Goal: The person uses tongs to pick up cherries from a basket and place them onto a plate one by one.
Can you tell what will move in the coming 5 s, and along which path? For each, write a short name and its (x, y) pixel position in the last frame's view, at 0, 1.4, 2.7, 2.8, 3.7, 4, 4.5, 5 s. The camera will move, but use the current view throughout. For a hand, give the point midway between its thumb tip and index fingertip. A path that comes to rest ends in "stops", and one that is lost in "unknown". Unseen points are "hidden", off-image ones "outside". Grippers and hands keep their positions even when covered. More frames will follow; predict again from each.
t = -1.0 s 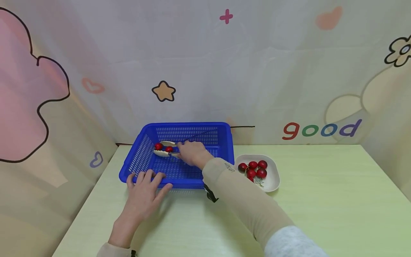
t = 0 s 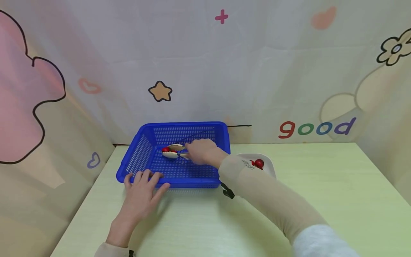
cream-tipped metal tongs: (182, 151) (212, 148) (259, 155) (262, 156) (270, 166) (269, 162) (264, 164) (264, 152)
red cherry: (165, 150) (189, 142) (235, 145) (238, 146) (243, 159) stops
right hand: (190, 150) (223, 150) (270, 161) (272, 162) (277, 168) (276, 165) (272, 166) (272, 158)

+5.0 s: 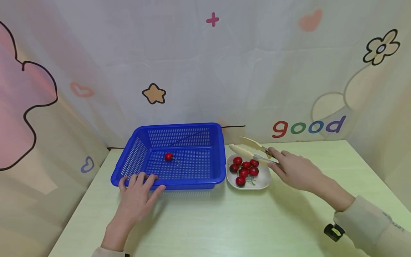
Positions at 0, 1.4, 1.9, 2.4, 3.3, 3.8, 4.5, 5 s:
cream-tipped metal tongs: (258, 152) (215, 143) (203, 145) (192, 153) (186, 158) (186, 159) (184, 158) (193, 153)
right hand: (266, 157) (224, 145) (212, 146) (201, 152) (195, 156) (194, 158) (193, 156) (202, 153)

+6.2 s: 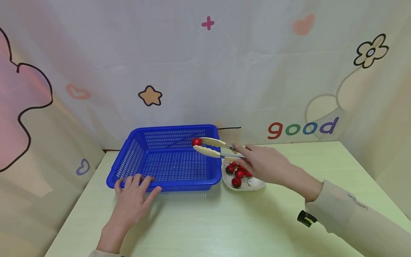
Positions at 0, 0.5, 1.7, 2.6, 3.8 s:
cream-tipped metal tongs: (224, 150) (241, 154) (259, 180) (270, 168) (287, 171)
red cherry: (196, 142) (214, 144) hidden (230, 178) (230, 178)
right hand: (235, 154) (253, 158) (268, 180) (277, 171) (291, 173)

